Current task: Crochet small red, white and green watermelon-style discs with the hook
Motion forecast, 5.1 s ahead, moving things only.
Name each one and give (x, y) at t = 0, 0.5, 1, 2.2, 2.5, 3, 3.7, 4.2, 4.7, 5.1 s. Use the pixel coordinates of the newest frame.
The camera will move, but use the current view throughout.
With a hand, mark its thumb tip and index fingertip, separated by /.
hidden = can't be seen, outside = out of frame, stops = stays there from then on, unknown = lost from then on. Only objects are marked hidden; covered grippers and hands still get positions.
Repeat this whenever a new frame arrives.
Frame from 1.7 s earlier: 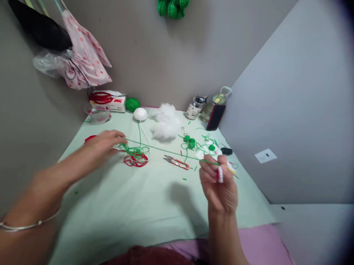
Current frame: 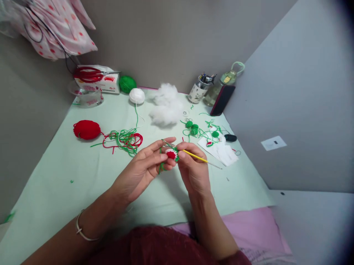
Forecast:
yellow-handled crochet hook: (195, 156) (197, 156) (201, 155) (204, 163) (200, 179) (203, 154) (186, 196) (198, 180) (204, 161) (211, 159)
red, white and green crochet disc: (172, 155) (167, 155) (170, 158) (171, 161) (168, 160) (169, 161) (166, 165) stops
loose green yarn: (124, 139) (121, 140) (121, 142) (123, 144) stops
left hand: (171, 152)/(175, 141) (168, 153)/(166, 136) (169, 155)/(169, 137) (173, 159)/(172, 141) (169, 154)/(172, 144) (170, 156)/(171, 145) (171, 162)/(168, 142) (173, 161)/(171, 143) (170, 159)/(172, 148) (169, 158)/(170, 148)
right hand: (178, 153)/(178, 150) (179, 154)/(176, 151) (185, 152)/(179, 153) (183, 157)/(174, 157) (178, 162)/(172, 158) (187, 152)/(179, 154) (170, 171)/(161, 166) (173, 165)/(165, 160) (182, 157)/(175, 157) (191, 157)/(180, 159)

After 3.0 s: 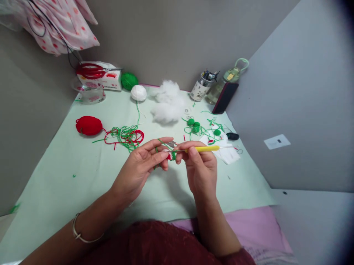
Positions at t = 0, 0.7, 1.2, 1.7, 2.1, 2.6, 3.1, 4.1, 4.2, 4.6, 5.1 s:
yellow-handled crochet hook: (206, 149) (188, 191) (200, 175) (207, 156) (214, 153) (191, 190) (204, 160) (209, 164) (200, 181) (205, 155) (210, 153)
left hand: (172, 151)/(173, 140) (173, 156)/(171, 137) (176, 156)/(174, 138) (173, 153)/(174, 143) (171, 153)/(172, 143) (171, 156)/(167, 136) (174, 155)/(174, 140) (169, 153)/(169, 140) (171, 153)/(169, 137) (171, 152)/(172, 138) (171, 150)/(171, 139)
right hand: (190, 147)/(182, 149) (172, 166)/(163, 160) (175, 160)/(168, 154) (184, 152)/(177, 151) (194, 152)/(183, 154) (174, 166)/(166, 161) (181, 154)/(173, 153) (185, 158)/(175, 155) (175, 164)/(166, 159) (187, 151)/(177, 153) (190, 150)/(181, 151)

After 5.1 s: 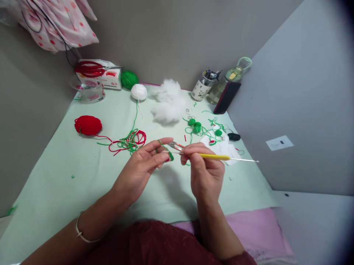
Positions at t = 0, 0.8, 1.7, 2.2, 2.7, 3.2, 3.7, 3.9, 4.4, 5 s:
yellow-handled crochet hook: (214, 157) (206, 177) (211, 155) (215, 160) (220, 161) (219, 160) (215, 164) (214, 167) (211, 161) (215, 176)
red, white and green crochet disc: (169, 157) (171, 157) (170, 159) (171, 159) (170, 161) (170, 162) (173, 165) (174, 162) (175, 162) (173, 160)
left hand: (172, 152)/(173, 141) (171, 155)/(170, 141) (171, 152)/(172, 138) (173, 154)/(173, 141) (174, 154)/(170, 149) (173, 155)/(168, 154) (177, 158)/(171, 158) (176, 158)/(171, 137) (176, 158)/(172, 135) (174, 157)/(168, 135)
right hand: (193, 153)/(184, 154) (179, 165)/(170, 160) (192, 151)/(183, 150) (193, 154)/(184, 152) (198, 156)/(187, 156) (196, 155)/(186, 155) (191, 158)/(179, 159) (192, 159)/(181, 158) (188, 156)/(182, 155) (185, 166)/(176, 164)

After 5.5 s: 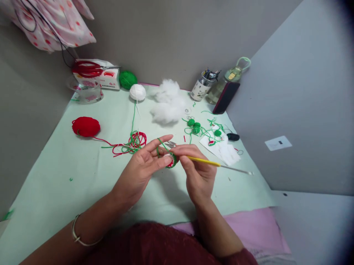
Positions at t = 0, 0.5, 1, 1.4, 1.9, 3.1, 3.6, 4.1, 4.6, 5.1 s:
yellow-handled crochet hook: (204, 161) (204, 159) (214, 156) (204, 197) (205, 165) (213, 157) (221, 164) (220, 163) (219, 165) (213, 165)
loose green yarn: (134, 142) (135, 143) (133, 144) (134, 146) (136, 147) (158, 174) (158, 175) (159, 176) stops
left hand: (174, 156)/(172, 136) (171, 155)/(172, 140) (171, 157)/(172, 143) (174, 161)/(170, 139) (172, 160)/(173, 144) (173, 157)/(172, 144) (169, 155)/(170, 151) (170, 157)/(170, 155) (173, 160)/(172, 157) (177, 162)/(174, 143)
right hand: (183, 156)/(176, 155) (185, 154)/(179, 153) (194, 155)/(184, 157) (176, 174)/(167, 169) (184, 158)/(175, 158) (192, 154)/(184, 153) (199, 158)/(189, 158) (198, 158)/(189, 158) (197, 159)/(188, 159) (190, 159)/(183, 158)

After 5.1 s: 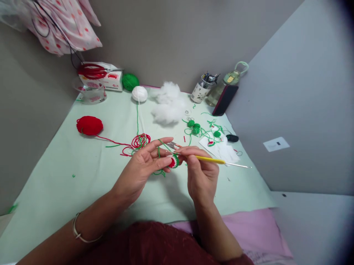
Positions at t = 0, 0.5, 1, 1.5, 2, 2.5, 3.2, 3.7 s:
yellow-handled crochet hook: (210, 160) (213, 155) (202, 182) (198, 180) (203, 156) (208, 150) (206, 158) (212, 155)
red, white and green crochet disc: (174, 161) (168, 160) (168, 163) (169, 165) (168, 156) (168, 159) (169, 160) (164, 157)
loose green yarn: (160, 172) (157, 150) (163, 174) (164, 174) (155, 152) (157, 173) (161, 170) (163, 166)
left hand: (176, 157)/(174, 140) (172, 155)/(169, 139) (170, 154)/(172, 142) (173, 154)/(175, 142) (172, 154)/(170, 140) (170, 153)/(172, 143) (170, 154)/(170, 139) (170, 152)/(172, 141)
right hand: (189, 155)/(182, 153) (193, 154)/(184, 156) (179, 164)/(172, 159) (179, 162)/(174, 156) (183, 153)/(176, 152) (192, 150)/(183, 153) (188, 154)/(178, 155) (190, 153)/(182, 153)

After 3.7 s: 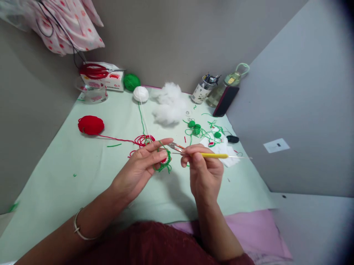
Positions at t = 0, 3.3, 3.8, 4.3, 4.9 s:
yellow-handled crochet hook: (213, 155) hidden (231, 184) (227, 185) (252, 237)
red, white and green crochet disc: (165, 158) (241, 204) (226, 201) (217, 202) (209, 246)
loose green yarn: (164, 166) (82, 181) (80, 180) (79, 179) (79, 226)
right hand: (192, 153)/(183, 154) (244, 190)/(238, 188) (228, 189)/(223, 188) (222, 190)/(213, 187) (221, 223)/(214, 228)

